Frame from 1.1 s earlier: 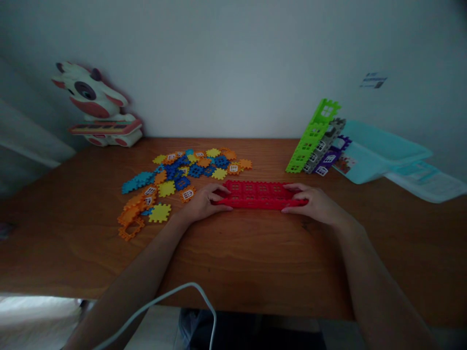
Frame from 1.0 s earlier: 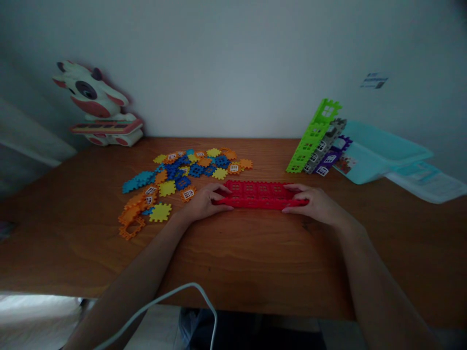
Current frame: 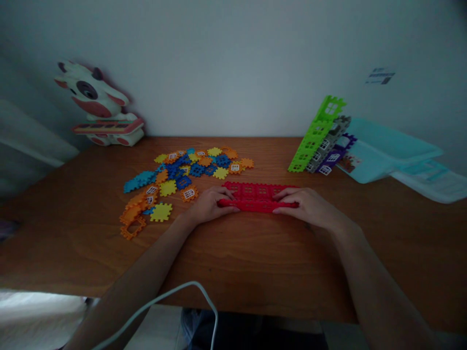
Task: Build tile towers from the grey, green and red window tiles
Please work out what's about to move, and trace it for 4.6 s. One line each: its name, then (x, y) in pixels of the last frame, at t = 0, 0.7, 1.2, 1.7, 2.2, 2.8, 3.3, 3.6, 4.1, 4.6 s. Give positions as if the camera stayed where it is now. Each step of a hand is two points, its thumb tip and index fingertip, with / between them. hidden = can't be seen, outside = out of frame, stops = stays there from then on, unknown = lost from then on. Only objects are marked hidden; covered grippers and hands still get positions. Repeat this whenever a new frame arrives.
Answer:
red window tile tower: (259, 197) (265, 208) (266, 209) (265, 208) (263, 209) (259, 215) (259, 219) stops
left hand: (238, 210)/(234, 209) (234, 216)/(233, 214) (236, 217)/(232, 214) (236, 218)/(230, 214) (227, 191)/(226, 181) (230, 206)/(223, 209) (233, 212)/(232, 213) stops
right hand: (274, 211)/(272, 211) (285, 194)/(283, 195) (279, 210)/(279, 196) (280, 210)/(282, 197) (281, 210)/(278, 199) (280, 212)/(284, 215) (277, 213)/(279, 218) stops

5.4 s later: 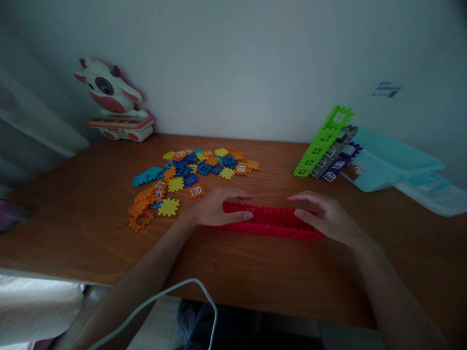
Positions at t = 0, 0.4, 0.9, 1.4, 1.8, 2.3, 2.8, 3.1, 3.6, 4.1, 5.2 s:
red window tile tower: (269, 221) (272, 221) (272, 223) (270, 222) (270, 222) (266, 223) (263, 223) (261, 216) (264, 212) (260, 212) (256, 213)
left hand: (249, 217)/(253, 200) (253, 226)/(258, 212) (256, 221)/(260, 217) (258, 217)/(260, 217) (257, 214)/(259, 215) (265, 218)/(261, 219) (263, 219)/(256, 222) (248, 212)/(248, 210) (240, 205)/(244, 202) (237, 203)/(238, 203) (228, 220)/(230, 203)
right hand: (292, 211)/(288, 202) (292, 228)/(288, 209) (290, 224)/(285, 215) (288, 220)/(283, 216) (287, 218)/(282, 217) (276, 218)/(269, 216) (273, 219)/(265, 218) (282, 215)/(277, 213) (290, 210)/(288, 206) (284, 210)/(281, 207) (282, 226)/(282, 209)

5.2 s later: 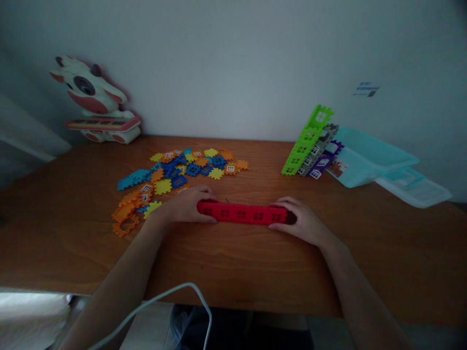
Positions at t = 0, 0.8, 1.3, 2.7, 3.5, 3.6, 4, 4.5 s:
red window tile tower: (244, 213) (246, 220) (247, 222) (224, 220) stops
left hand: (216, 221)/(218, 204) (217, 227)/(220, 213) (223, 227)/(226, 214) (229, 232)/(232, 218) (233, 236)/(233, 218) stops
right hand: (270, 225)/(269, 208) (267, 229)/(268, 215) (263, 232)/(261, 218) (234, 233)/(234, 219) (244, 242)/(242, 224) (241, 242)/(241, 225) (248, 244)/(240, 220) (247, 239)/(248, 223)

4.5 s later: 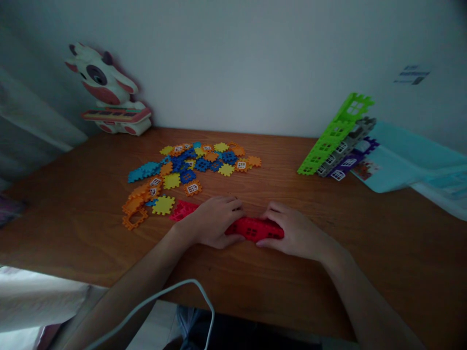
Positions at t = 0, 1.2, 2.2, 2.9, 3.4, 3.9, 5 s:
red window tile tower: (233, 225) (228, 224) (247, 203) (231, 176) (232, 167) (278, 152) (305, 126)
left hand: (244, 238)/(244, 220) (250, 237)/(245, 216) (259, 252)/(244, 247) (254, 202)/(257, 199) (252, 201)/(256, 199) (280, 207)/(273, 188) (292, 165)/(281, 152)
right hand: (258, 244)/(259, 226) (249, 225)/(249, 219) (272, 220)/(267, 213) (253, 219)/(258, 196) (255, 208)/(256, 192) (263, 199)/(266, 183) (326, 182)/(306, 185)

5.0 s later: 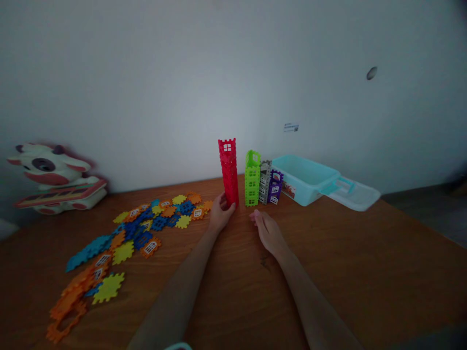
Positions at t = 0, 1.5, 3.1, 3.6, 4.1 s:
left hand: (237, 202)/(228, 193) (232, 257)/(232, 241) (236, 271)/(235, 257) (222, 288)/(224, 270) (221, 290)/(226, 269)
right hand: (257, 212)/(248, 217) (245, 254)/(250, 237) (248, 260)/(256, 242) unknown

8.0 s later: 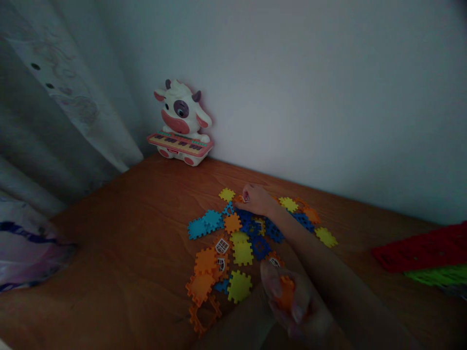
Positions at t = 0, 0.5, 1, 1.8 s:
small stack of orange tiles: (285, 291) (297, 275) (314, 273) (333, 287)
orange tiles with white window: (244, 197) (256, 200) (343, 229) (352, 269)
left hand: (293, 243)/(296, 238) (295, 247)/(307, 256) (308, 248)/(316, 254) (333, 264)/(321, 255)
right hand: (236, 204)/(243, 199) (248, 204)/(250, 193) (356, 218)/(339, 213) (356, 246)/(343, 238)

